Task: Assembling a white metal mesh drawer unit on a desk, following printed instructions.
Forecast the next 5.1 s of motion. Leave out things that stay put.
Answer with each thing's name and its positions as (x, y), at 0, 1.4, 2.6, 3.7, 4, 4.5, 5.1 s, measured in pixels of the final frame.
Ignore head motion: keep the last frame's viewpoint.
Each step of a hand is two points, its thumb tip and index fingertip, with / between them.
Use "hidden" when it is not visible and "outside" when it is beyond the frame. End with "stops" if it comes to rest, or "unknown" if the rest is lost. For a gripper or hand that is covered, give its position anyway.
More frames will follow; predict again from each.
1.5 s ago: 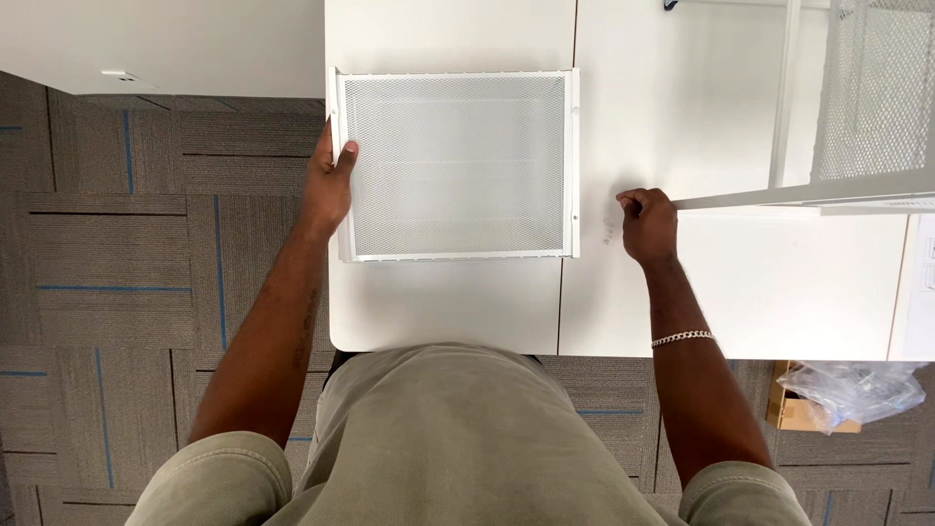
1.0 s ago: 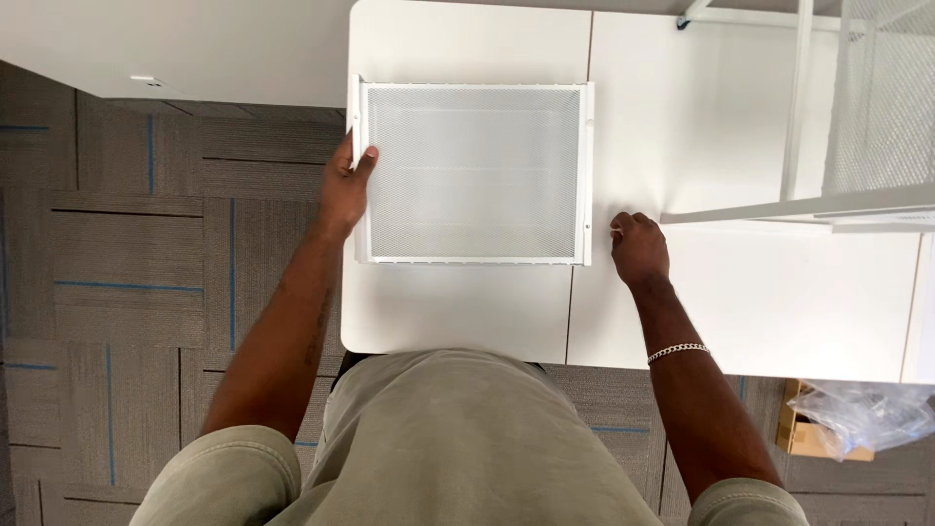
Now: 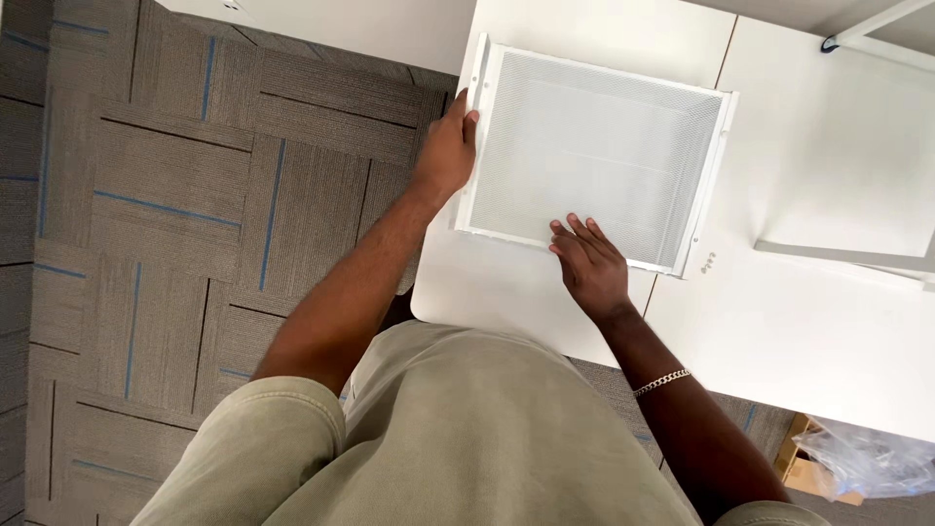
small white mesh panel: (473, 124) (538, 316) (539, 294) stops
left hand: (471, 114)/(466, 92) (543, 300)/(575, 296) (671, 221)/(715, 216) (670, 226)/(707, 219) stops
right hand: (555, 245)/(556, 241) (741, 246)/(735, 245) (719, 272)/(723, 265) (699, 240)/(702, 237) (719, 244)/(716, 235) (693, 234)/(690, 235) (690, 233)/(708, 218)

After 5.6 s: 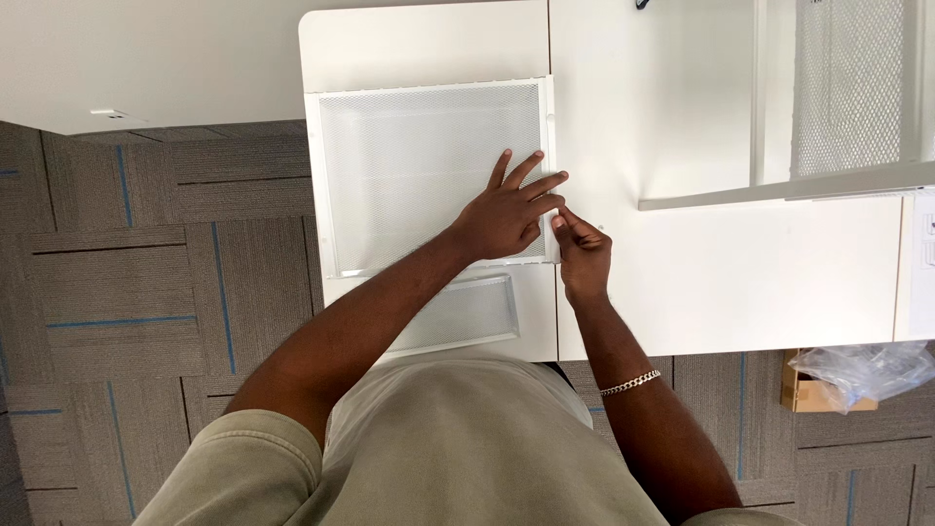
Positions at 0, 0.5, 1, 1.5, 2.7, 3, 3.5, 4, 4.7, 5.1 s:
white mesh drawer basket: (434, 177) (434, 177) (423, 168) (426, 195) (408, 159) (409, 160) (412, 170) (412, 170) (412, 170) (415, 160)
small white plastic fastener: hidden hidden hidden hidden hidden hidden hidden (612, 226) (585, 236) (627, 172)
left hand: (531, 221)/(563, 205) (364, 181)/(352, 154) (311, 213)/(273, 192) (281, 168)/(251, 132) (270, 102)/(245, 102) (271, 99)/(212, 95) (417, 160)/(385, 111) (510, 255)/(511, 228) (559, 248)/(564, 233) (537, 160)/(540, 146)
right hand: (559, 220)/(563, 203) (590, 221)/(569, 209) (585, 225)/(557, 209) (555, 242)/(588, 175) (620, 227)/(606, 215) (597, 232)/(597, 227) (610, 232)/(604, 224) (618, 232)/(619, 220) (594, 244)/(589, 237) (634, 177)/(625, 162)

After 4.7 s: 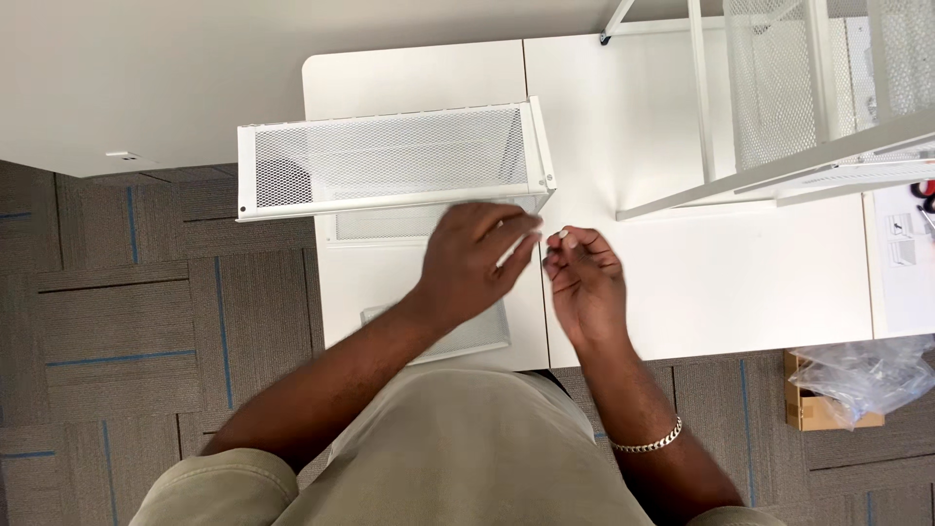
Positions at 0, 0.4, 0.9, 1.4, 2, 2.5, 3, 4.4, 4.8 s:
white mesh drawer basket: (405, 169) (406, 168) (395, 168) (394, 165) (392, 169) (392, 153) stops
small white plastic fastener: (562, 234) (596, 175) (539, 173) hidden hidden hidden hidden hidden hidden
left hand: (535, 237)/(538, 222) (514, 164)/(516, 152) (533, 177)/(538, 166) (525, 204)/(532, 202) (523, 233)/(527, 218) (524, 210)/(534, 195) (519, 203)/(533, 200) (520, 208)/(526, 208) (521, 210)/(526, 211)
right hand: (571, 240)/(567, 234) (603, 179)/(594, 165) (550, 179)/(546, 169) (543, 190)/(548, 181) (540, 193)/(547, 187) (530, 194)/(538, 187) (533, 192)/(539, 187) (534, 194)/(541, 190) (536, 200)/(544, 195)

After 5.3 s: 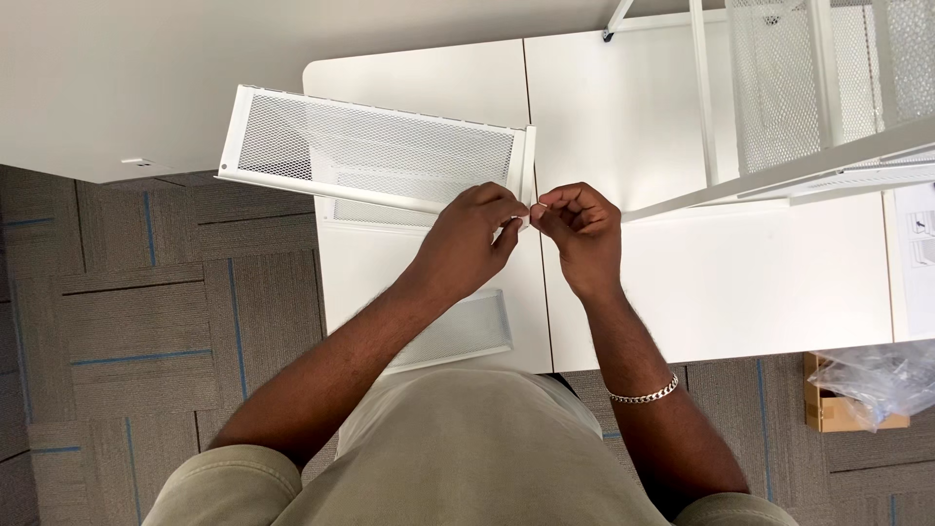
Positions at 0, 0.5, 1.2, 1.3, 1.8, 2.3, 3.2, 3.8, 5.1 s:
left hand: (516, 220)/(525, 220) (497, 234)/(506, 226) (513, 228)/(512, 222) (517, 223)/(511, 222) (522, 222)/(513, 223) (526, 227)/(518, 227) (524, 226)/(519, 223) (526, 224)/(520, 220) (430, 260)/(435, 242)
right hand: (534, 211)/(542, 203) (531, 225)/(524, 214) (539, 219)/(525, 212) (541, 218)/(525, 212) (543, 214)/(532, 208) (550, 215)/(550, 206) (546, 213)/(532, 213) (549, 221)/(530, 217) (537, 202)/(541, 180)

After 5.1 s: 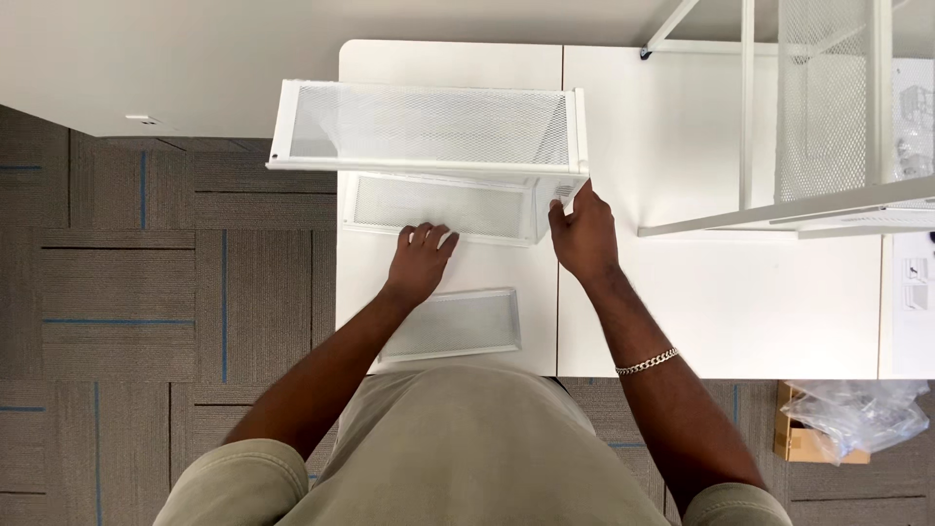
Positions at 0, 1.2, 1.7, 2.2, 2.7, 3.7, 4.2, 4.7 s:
white mesh drawer basket: (435, 153) (450, 171) (419, 231) (414, 199) (417, 185) stops
left hand: (445, 252)/(453, 236) (488, 262)/(502, 258) (483, 209)/(503, 201) (475, 153)/(493, 149) (474, 140)/(490, 134) (479, 143)/(490, 134) (587, 182)/(538, 131) (568, 179)/(546, 146)
right hand: (563, 207)/(569, 186) (583, 161)/(582, 183) (532, 182)/(544, 194) (546, 174)/(539, 193) (605, 241)/(603, 238) (598, 266)/(598, 263) (602, 265)/(600, 262) (591, 187)/(588, 175)

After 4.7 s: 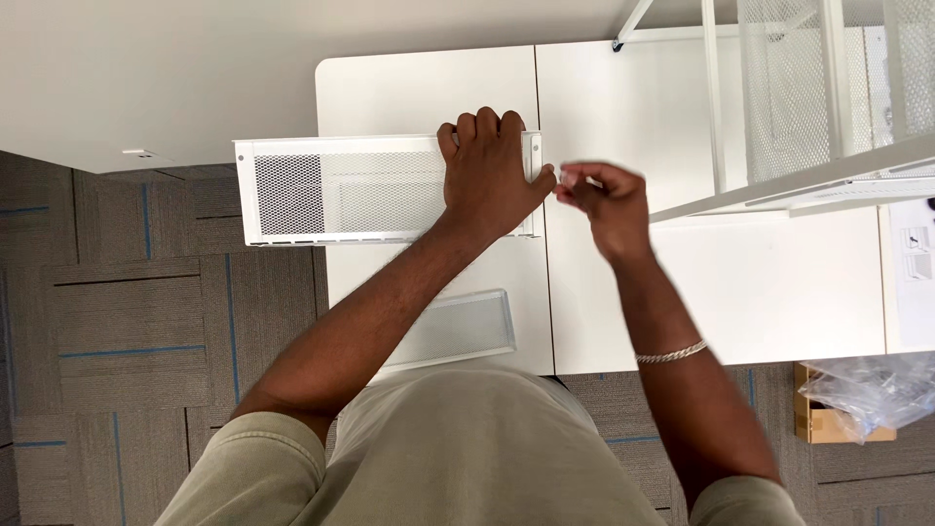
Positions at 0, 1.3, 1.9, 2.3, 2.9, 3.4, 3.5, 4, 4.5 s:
right hand: (568, 180)/(564, 169) (537, 142)/(540, 134) (540, 146)/(546, 137) (543, 146)/(549, 137) (560, 133)/(553, 112) (548, 142)/(543, 131) (546, 144)/(541, 136) (536, 137)/(542, 137) (539, 144)/(537, 135)

